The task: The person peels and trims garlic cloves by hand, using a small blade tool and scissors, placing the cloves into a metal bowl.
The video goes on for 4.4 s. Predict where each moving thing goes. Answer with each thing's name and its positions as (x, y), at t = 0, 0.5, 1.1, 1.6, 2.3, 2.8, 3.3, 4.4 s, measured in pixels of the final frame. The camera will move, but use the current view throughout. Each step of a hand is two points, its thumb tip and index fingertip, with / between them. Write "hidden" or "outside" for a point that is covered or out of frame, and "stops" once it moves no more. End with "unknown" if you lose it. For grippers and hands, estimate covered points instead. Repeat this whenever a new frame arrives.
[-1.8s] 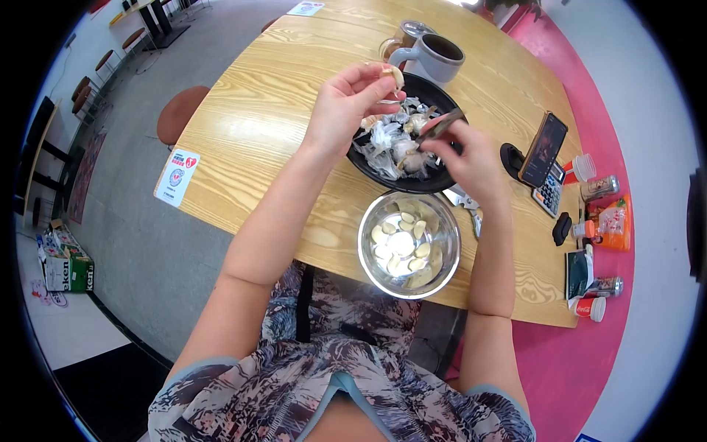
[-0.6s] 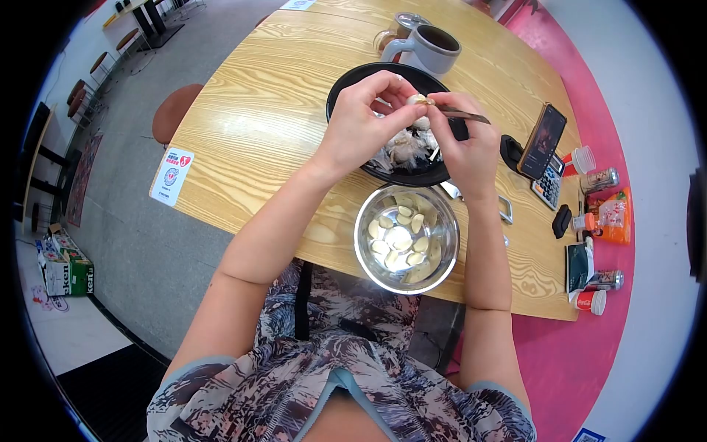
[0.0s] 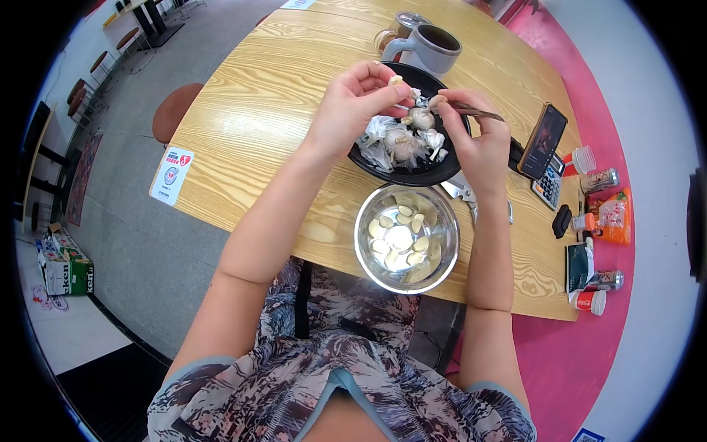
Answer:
metal tweezer-like blade tool: (473, 112) (478, 113) (484, 114) (478, 119) (470, 127) (491, 119) (490, 109) (487, 117)
garlic clove: (395, 82) (393, 89) (421, 100) (422, 98) (418, 95) (406, 86) (418, 92) (405, 82)
left hand: (407, 87)/(401, 81) (407, 92)/(407, 96) (420, 105)/(426, 101) (420, 104)/(425, 96) (414, 98)/(419, 94) (394, 81)/(409, 80) (418, 101)/(419, 91) (397, 84)/(404, 78)
right hand: (443, 107)/(446, 95) (442, 110)/(441, 98) (452, 106)/(458, 89) (446, 109)/(451, 94) (437, 111)/(441, 101) (462, 111)/(464, 97) (466, 99)/(466, 91) (458, 110)/(460, 99)

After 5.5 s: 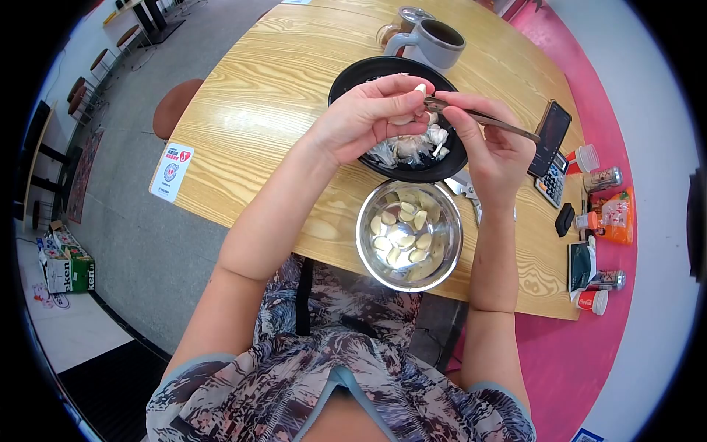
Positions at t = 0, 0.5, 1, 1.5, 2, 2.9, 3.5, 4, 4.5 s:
metal tweezer-like blade tool: (483, 119) (490, 115) (511, 109) (484, 113) (487, 111) (458, 122) (486, 116) (469, 108) (474, 108)
garlic clove: (420, 90) (416, 86) (414, 84) (420, 90) (423, 94) (422, 89) (422, 92) (431, 99) (435, 99)
left hand: (412, 91)/(428, 89) (401, 82)/(418, 79) (401, 80)/(417, 75) (412, 88)/(425, 84) (421, 96)/(428, 89) (413, 91)/(425, 79) (420, 98)/(422, 83) (422, 102)/(431, 91) (424, 107)/(426, 96)
right hand: (449, 113)/(451, 96) (461, 108)/(461, 95) (484, 100)/(483, 91) (454, 107)/(455, 96) (459, 97)/(460, 92) (433, 141)/(435, 135) (452, 106)/(458, 92) (444, 104)/(440, 101) (451, 105)/(447, 100)

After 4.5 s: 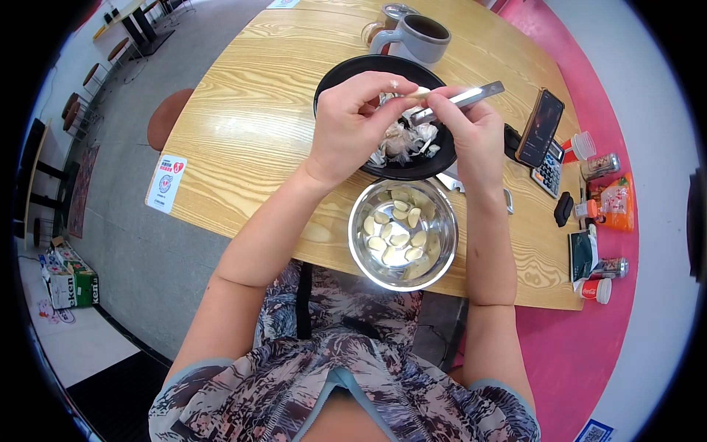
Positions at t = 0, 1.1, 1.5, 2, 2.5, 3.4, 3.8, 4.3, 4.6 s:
metal tweezer-like blade tool: (460, 101) (475, 97) (457, 103) (420, 114) (436, 108) (470, 104) (469, 107) (493, 102) (507, 97)
garlic clove: hidden hidden (387, 163) (385, 107) (410, 106) (411, 100) (408, 96) (414, 111) (416, 111)
left hand: (407, 103)/(408, 92) (406, 96)/(412, 93) (413, 206)/(427, 186) (384, 96)/(400, 65) (401, 97)/(410, 90) (398, 87)/(408, 82) (395, 84)/(407, 84) (411, 104)/(427, 90) (414, 109)/(425, 100)
right hand: (435, 99)/(432, 95) (449, 93)/(447, 92) (430, 114)/(429, 104) (400, 125)/(407, 112) (414, 115)/(417, 98) (435, 106)/(438, 92) (434, 106)/(437, 90) (463, 93)/(462, 87) (484, 87)/(483, 80)

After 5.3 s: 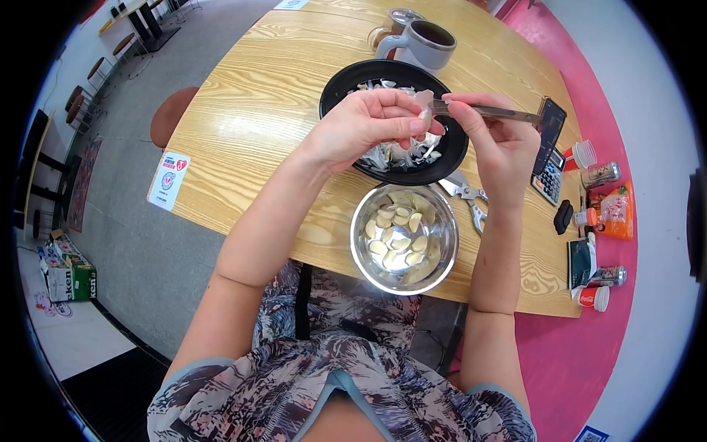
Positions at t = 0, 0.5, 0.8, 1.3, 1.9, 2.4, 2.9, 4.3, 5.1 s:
metal tweezer-like blade tool: (487, 112) (480, 107) (485, 104) (496, 104) (447, 125) (456, 118) (451, 121) (412, 127) (461, 99)
garlic clove: (424, 117) (418, 109) (421, 109) (409, 87) hidden hidden hidden hidden hidden
partial white garlic bulb: (428, 139) (428, 139) (428, 139) (428, 139) (428, 139) (428, 139) (417, 144) hidden (425, 103)
left hand: (421, 122)/(430, 114) (418, 114)/(424, 102) (416, 116)/(424, 103) (403, 92)/(414, 80) (417, 220)/(426, 210) (399, 106)/(396, 103) (407, 144)/(409, 137) (387, 115)/(385, 111) (418, 117)/(420, 92)
right hand: (457, 106)/(454, 100) (455, 107)/(457, 102) (464, 94)/(459, 91) (480, 92)/(476, 89) (438, 141)/(443, 134) (439, 130)/(444, 123) (435, 133)/(436, 127) (425, 143)/(432, 137) (421, 110)/(430, 97)

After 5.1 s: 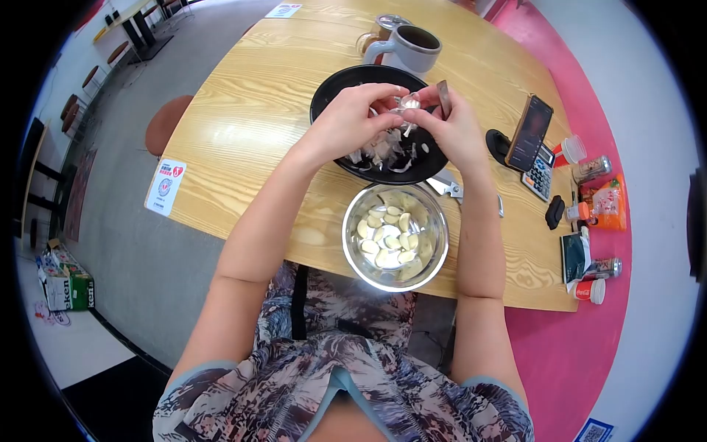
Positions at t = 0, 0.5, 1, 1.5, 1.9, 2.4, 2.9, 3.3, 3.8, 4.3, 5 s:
metal tweezer-like blade tool: (444, 99) (453, 99) (435, 110) (447, 102) (440, 110) (467, 101) (459, 102) (438, 101) (462, 95) (482, 94) (453, 104)
partial white garlic bulb: (408, 105) (406, 112) (395, 93) (407, 103) (399, 100) (376, 84) (373, 99) (359, 93) (364, 97) stops
small garlic clove: hidden hidden hidden hidden hidden hidden (405, 99) (395, 88) (398, 93) (402, 94) (406, 95)
left hand: (403, 118)/(404, 95) (402, 120)/(408, 102) (396, 106)/(402, 83) (409, 113)/(418, 86) (404, 109)/(407, 88) (391, 86)/(387, 81) (406, 105)/(407, 94) (396, 96)/(400, 88) (397, 101)/(400, 88) (401, 100)/(404, 92) (401, 103)/(406, 92)
right hand: (406, 112)/(415, 99) (417, 100)/(418, 99) (421, 124)/(427, 122) (417, 95)/(419, 102) (408, 105)/(418, 104) (428, 93)/(422, 95) (413, 100)/(413, 97) (417, 105)/(414, 114) (433, 100)/(425, 103) (453, 86)/(446, 72) (419, 102)/(419, 87)

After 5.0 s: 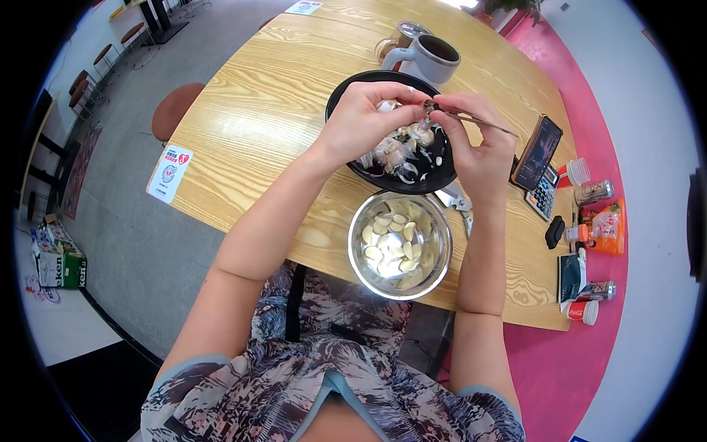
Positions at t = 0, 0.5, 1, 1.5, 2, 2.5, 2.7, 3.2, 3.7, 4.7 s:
metal tweezer-like blade tool: (473, 119) (477, 117) (473, 126) (470, 125) (470, 123) (462, 115) (485, 103) (481, 109) (486, 108) (474, 108)
partial white garlic bulb: (387, 106) (386, 106) (387, 107) (383, 101) (379, 97) (375, 94) (373, 92) (387, 102) (380, 98) hidden
small garlic clove: (426, 105) (426, 103) (427, 104) (423, 96) (413, 103) (405, 87) (414, 89) (421, 102) (415, 95) (414, 94)
left hand: (421, 113)/(426, 102) (420, 111)/(426, 101) (422, 112)/(426, 103) (419, 99)/(427, 96) (409, 90)/(418, 92) (401, 81)/(408, 75) (412, 97)/(417, 79) (422, 112)/(423, 90) (417, 102)/(422, 89) (406, 82)/(411, 101)
right hand: (439, 114)/(442, 99) (439, 113)/(445, 98) (437, 112)/(444, 103) (434, 110)/(442, 101) (433, 118)/(437, 105) (438, 131)/(440, 121) (453, 104)/(459, 91) (443, 109)/(446, 98) (452, 103)/(454, 95) (441, 119)/(443, 112)

